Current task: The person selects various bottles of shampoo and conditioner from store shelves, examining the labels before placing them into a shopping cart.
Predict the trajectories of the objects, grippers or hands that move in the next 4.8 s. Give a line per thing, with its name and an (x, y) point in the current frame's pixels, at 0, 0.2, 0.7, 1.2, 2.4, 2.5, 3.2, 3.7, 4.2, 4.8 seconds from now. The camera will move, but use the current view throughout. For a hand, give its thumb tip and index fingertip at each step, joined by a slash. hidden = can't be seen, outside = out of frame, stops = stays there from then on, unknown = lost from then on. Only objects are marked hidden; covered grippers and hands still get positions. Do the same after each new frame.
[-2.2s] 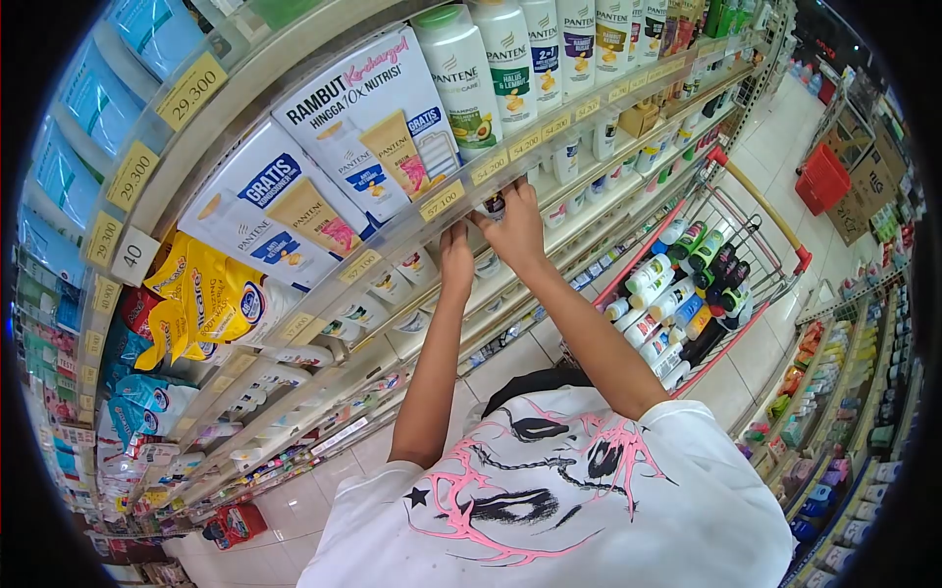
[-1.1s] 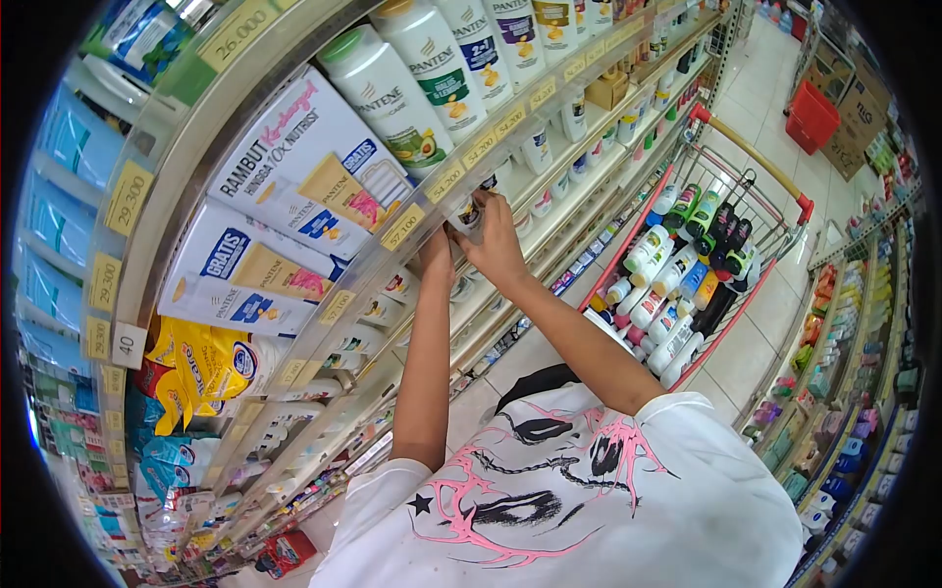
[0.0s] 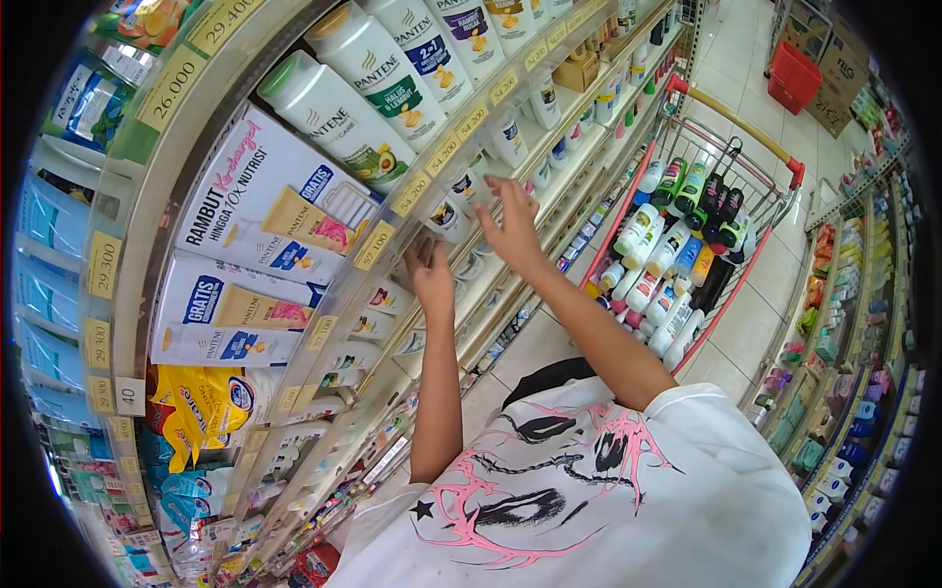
white Pantene bottle with black label: hidden hidden hidden hidden hidden hidden (693, 260) (696, 263) (674, 259) (611, 203)
left hand: (441, 235)/(419, 229) (461, 234)/(434, 228) (457, 229)/(437, 224) (457, 231)/(435, 225) (615, 332)/(606, 322) (639, 349)/(630, 338) (714, 282)/(698, 267) (713, 285)/(700, 271) (711, 299)/(680, 278) (636, 220)/(622, 214)
right hand: (473, 214)/(487, 182) (469, 204)/(477, 174) (472, 200)/(474, 171) (486, 198)/(486, 173) (668, 270)/(659, 245) (671, 273)/(659, 250) (706, 203)/(685, 226) (709, 234)/(694, 239) (688, 285)/(668, 260) (643, 224)/(621, 224)

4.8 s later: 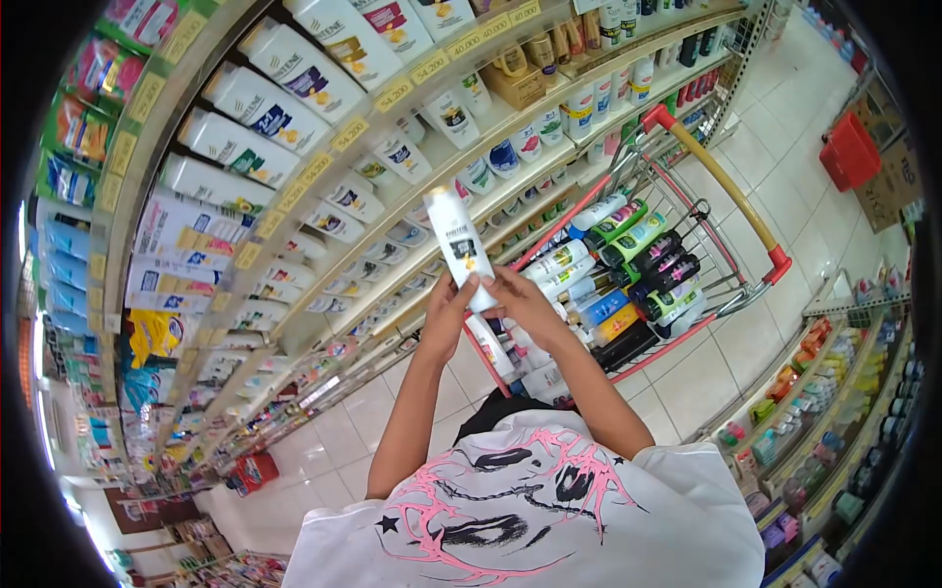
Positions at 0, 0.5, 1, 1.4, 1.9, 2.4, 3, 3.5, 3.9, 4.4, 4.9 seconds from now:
white Pantene bottle with black label: (462, 250) (437, 169) (429, 142) stops
left hand: (474, 276)/(475, 262) (450, 196)/(440, 178) (438, 175)/(411, 150) (436, 175)/(408, 150) (436, 173)/(409, 148) (439, 169)/(413, 147) (423, 173)/(397, 155) (409, 165)/(366, 162) (399, 163)/(375, 157) stops
right hand: (487, 280)/(480, 269) (458, 196)/(458, 176) (442, 164)/(448, 137) (437, 163)/(444, 133) (434, 155)/(440, 129) (433, 162)/(440, 128) (430, 161)/(440, 128) (423, 163)/(435, 129) (423, 162)/(437, 132) (422, 165)/(440, 137) (426, 168)/(445, 143)

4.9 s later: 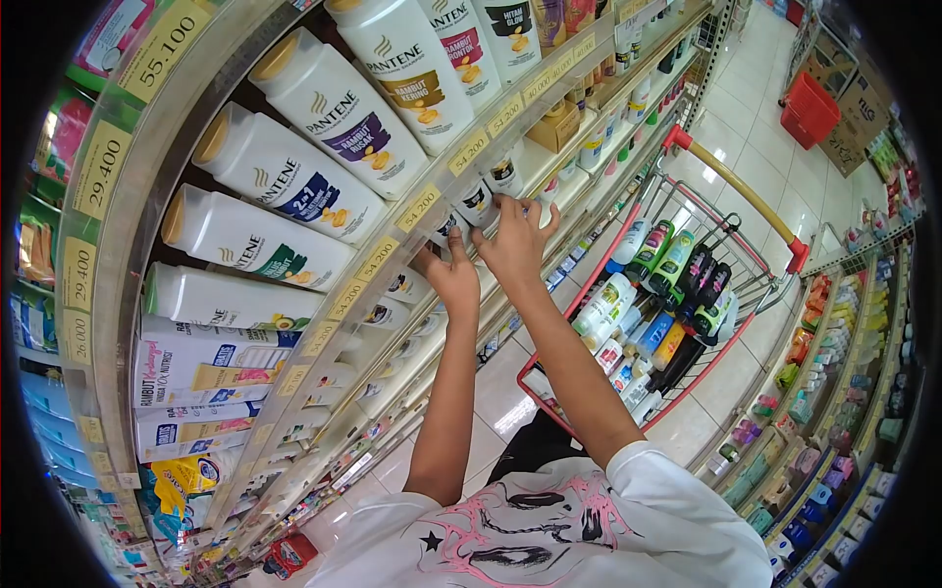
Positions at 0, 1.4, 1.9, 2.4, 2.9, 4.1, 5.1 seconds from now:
white Pantene bottle with green cap: (602, 301) (602, 301) (602, 301) (602, 301) (602, 301) (530, 364) (444, 240)
left hand: (453, 229)/(416, 224) (458, 231)/(424, 224) (533, 377)/(528, 362) (728, 580)/(746, 564) outside (545, 451)/(516, 427) (486, 454)/(468, 432)
right hand: (481, 231)/(499, 201) (512, 202)/(524, 173) (636, 355)/(640, 352) (680, 371)/(680, 363) (638, 341)/(631, 325) (549, 410)/(526, 401) (422, 299)/(432, 258)

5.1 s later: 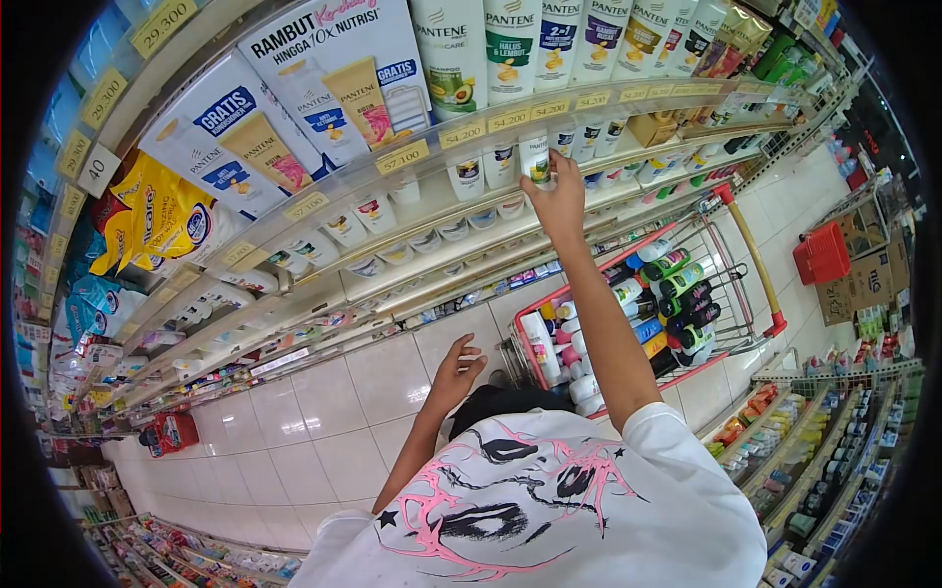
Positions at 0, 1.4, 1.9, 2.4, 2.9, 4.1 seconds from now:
left hand: (485, 361)/(473, 335) (485, 380)/(479, 364) (485, 380)/(478, 365) (483, 384)/(476, 367) (466, 392)/(460, 376) (460, 409)/(459, 396)
right hand: (524, 178)/(549, 152) (518, 168)/(548, 146) (522, 172)/(546, 154) (530, 177)/(545, 171) (536, 176)/(545, 172) (570, 329)/(571, 344)

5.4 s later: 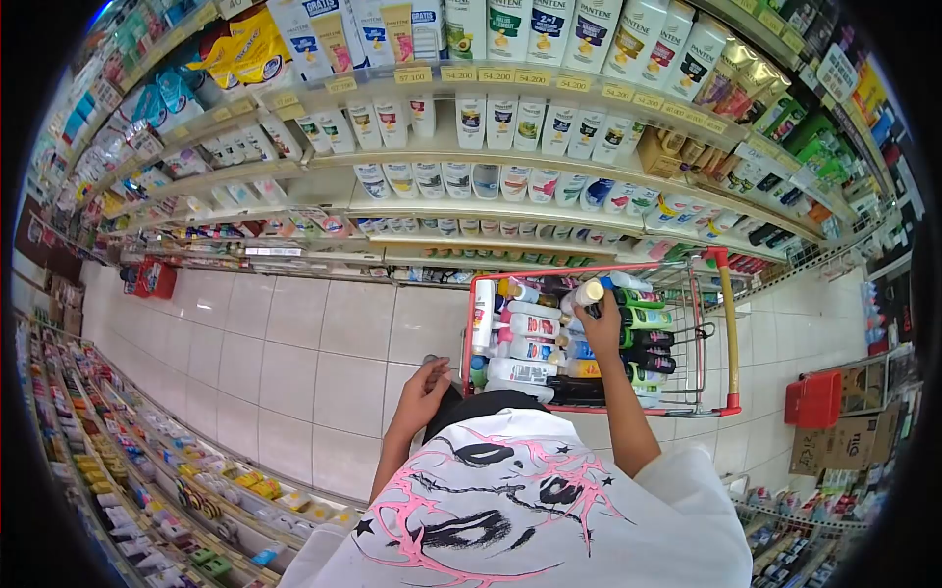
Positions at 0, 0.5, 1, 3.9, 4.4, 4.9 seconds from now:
white Pantene bottle with gold cap and green label: (584, 295) (560, 332) (558, 298) (638, 141) stops
left hand: (451, 377)/(448, 362) (565, 365)/(567, 344) (560, 352)/(555, 305) unknown
right hand: (573, 309)/(590, 292) (588, 300)/(592, 307) (545, 313)/(565, 299) (631, 153)/(648, 152) (642, 196)/(648, 192) (580, 406)/(583, 398)

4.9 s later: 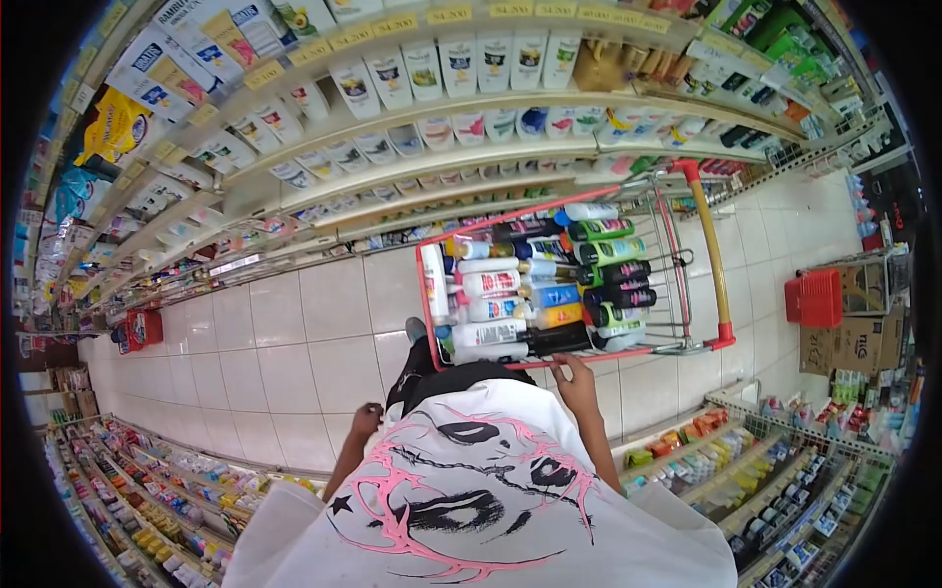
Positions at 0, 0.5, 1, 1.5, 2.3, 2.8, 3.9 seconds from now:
white and blue Clear shampoo bottle: (590, 212) (590, 212) (590, 212) (590, 212) (631, 208) (467, 292) (343, 259)
left hand: (381, 403)/(381, 403) (419, 357)/(418, 348) (455, 343)/(448, 335) (440, 331)/(438, 309) (414, 358)/(409, 335) (447, 320)/(486, 281) (314, 257)/(350, 254)
right hand: (553, 363)/(556, 353) (520, 336)/(521, 321) (507, 362)/(509, 347) (573, 282)/(579, 274) (628, 206)/(641, 208) (611, 266)/(555, 270) (313, 295)/(339, 263)

